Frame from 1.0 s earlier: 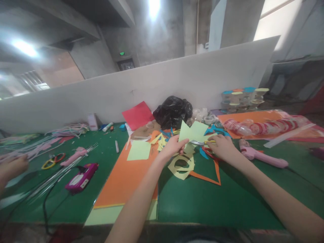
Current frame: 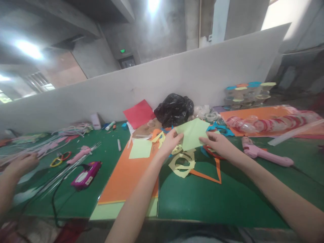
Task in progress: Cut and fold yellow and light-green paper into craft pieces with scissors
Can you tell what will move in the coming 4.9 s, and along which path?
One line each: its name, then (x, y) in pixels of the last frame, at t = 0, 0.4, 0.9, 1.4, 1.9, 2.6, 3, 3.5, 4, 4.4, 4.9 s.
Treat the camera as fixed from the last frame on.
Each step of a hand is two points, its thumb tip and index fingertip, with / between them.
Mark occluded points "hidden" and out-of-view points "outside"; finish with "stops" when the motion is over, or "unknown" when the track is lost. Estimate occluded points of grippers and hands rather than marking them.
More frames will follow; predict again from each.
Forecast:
light-green paper square: (192, 134) (190, 135) (140, 140) (143, 146) (144, 148) stops
light-green paper square: (215, 135) (215, 135) (215, 135) (215, 135) (215, 135) (215, 135) (215, 135) (215, 135) (215, 135) (207, 120) (186, 128)
left hand: (184, 135)/(185, 131) (182, 132)/(183, 129) (136, 135)/(137, 133) (140, 141)/(137, 137) (136, 143)/(136, 139) (139, 134)/(140, 130) (142, 133)/(142, 130) (142, 133)/(143, 130) (143, 133)/(143, 130) (144, 133)/(145, 129) (174, 129)/(173, 129)
right hand: (198, 137)/(209, 144) (197, 141)/(204, 147) (199, 139)/(203, 146) (199, 140)/(203, 147) (205, 139)/(206, 142) (206, 129)/(202, 127) (208, 123)/(203, 120) (216, 133)/(215, 122) (214, 132)/(213, 132) (219, 118)/(217, 118) (196, 125)/(197, 127)

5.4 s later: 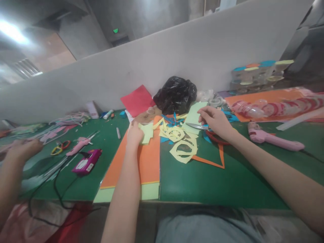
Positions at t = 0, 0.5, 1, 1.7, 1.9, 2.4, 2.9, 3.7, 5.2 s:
light-green paper square: (146, 132) (141, 133) (144, 137) (136, 139) stops
long light-green paper sheet: (194, 117) (194, 117) (194, 117) (189, 120) (189, 118) (191, 119) (190, 119) (196, 91) (164, 114)
left hand: (136, 130)/(140, 124) (130, 131)/(130, 127) (131, 127)/(130, 123) (167, 122)/(170, 116) (165, 122)/(167, 117) (166, 122)/(169, 118) (166, 123)/(170, 119) (178, 119)/(175, 118) (167, 120)/(168, 119)
right hand: (199, 111)/(199, 116) (207, 108)/(207, 112) (203, 117)/(200, 115) (199, 120)/(197, 117) (199, 118)/(197, 114) (197, 122)/(197, 117) (196, 121)/(194, 120) (196, 115)/(199, 98) (190, 123)/(187, 116)

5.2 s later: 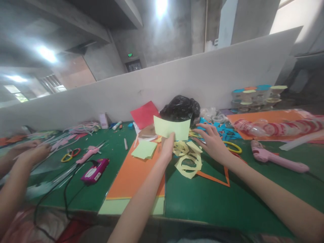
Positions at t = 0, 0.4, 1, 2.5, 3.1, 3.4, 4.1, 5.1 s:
long light-green paper sheet: (172, 128) (179, 130) (179, 128) (185, 126) (185, 126) (185, 127) (185, 123) (196, 129)
right hand: (196, 137)/(192, 131) (195, 140)/(193, 140) (197, 136)/(197, 139) (197, 132)/(196, 132) (196, 133)/(202, 141) (196, 133)/(202, 141) (197, 132)/(201, 138) (188, 139)/(194, 146)

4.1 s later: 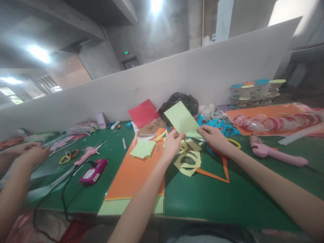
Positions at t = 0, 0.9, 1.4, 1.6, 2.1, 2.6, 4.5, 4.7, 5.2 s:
red and yellow handled scissors: (218, 141) (218, 141) (218, 141) (218, 141) (218, 141) (218, 141) (209, 132) (204, 135) (201, 137)
long light-green paper sheet: (183, 121) (194, 126) (199, 141) (197, 140) (191, 133) (175, 121) (170, 114) (167, 114) (177, 113)
left hand: (185, 134)/(184, 135) (188, 133)/(187, 133) (187, 137)/(186, 133) (188, 138)/(186, 134) (191, 137)/(186, 137) (180, 131)/(174, 137) (168, 125)/(165, 127) (166, 124)/(163, 127) (174, 126)/(171, 129)
right hand: (195, 129)/(200, 135) (186, 136)/(192, 143) unknown

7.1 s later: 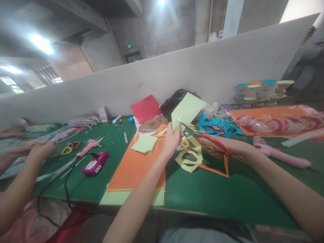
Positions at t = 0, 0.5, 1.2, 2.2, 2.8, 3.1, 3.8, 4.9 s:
red and yellow handled scissors: (198, 135) (197, 135) (196, 134) (196, 133) (196, 133) (202, 132) hidden (218, 137)
long light-green paper sheet: (186, 112) (188, 114) (188, 118) (185, 123) (185, 126) (179, 123) (184, 126) (191, 133)
left hand: (182, 124)/(178, 127) (183, 125)/(179, 127) (186, 126)/(181, 129) (187, 126)/(185, 131) (188, 127)/(185, 133) (189, 127)/(184, 130) (192, 133)/(187, 131) (182, 129)/(184, 131)
right hand: (197, 138)/(205, 146) (195, 140)/(204, 146) (193, 140)/(197, 147) (191, 140)/(193, 143) (192, 136)/(196, 143) (195, 135)/(207, 138) unknown

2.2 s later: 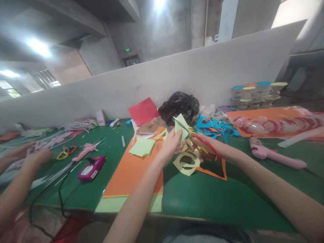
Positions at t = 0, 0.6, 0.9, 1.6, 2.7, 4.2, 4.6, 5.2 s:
red and yellow handled scissors: (193, 136) (193, 136) (199, 135) hidden (216, 140) stops
long light-green paper sheet: (181, 127) (182, 130) (175, 127) (181, 129) (188, 136) (149, 145) (149, 146) (142, 146)
small light-green paper piece: hidden hidden (194, 144) (194, 144) (194, 144) (194, 144) (194, 144) (191, 137)
left hand: (184, 129)/(182, 134) (185, 130)/(183, 136) (186, 130)/(181, 133) (190, 136)/(184, 134) (180, 132)/(182, 134) (139, 139)/(139, 135) (147, 134)/(150, 131) (164, 133)/(168, 132)
right hand: (189, 143)/(191, 146) (189, 139)/(193, 146) (193, 137)/(205, 140) unknown

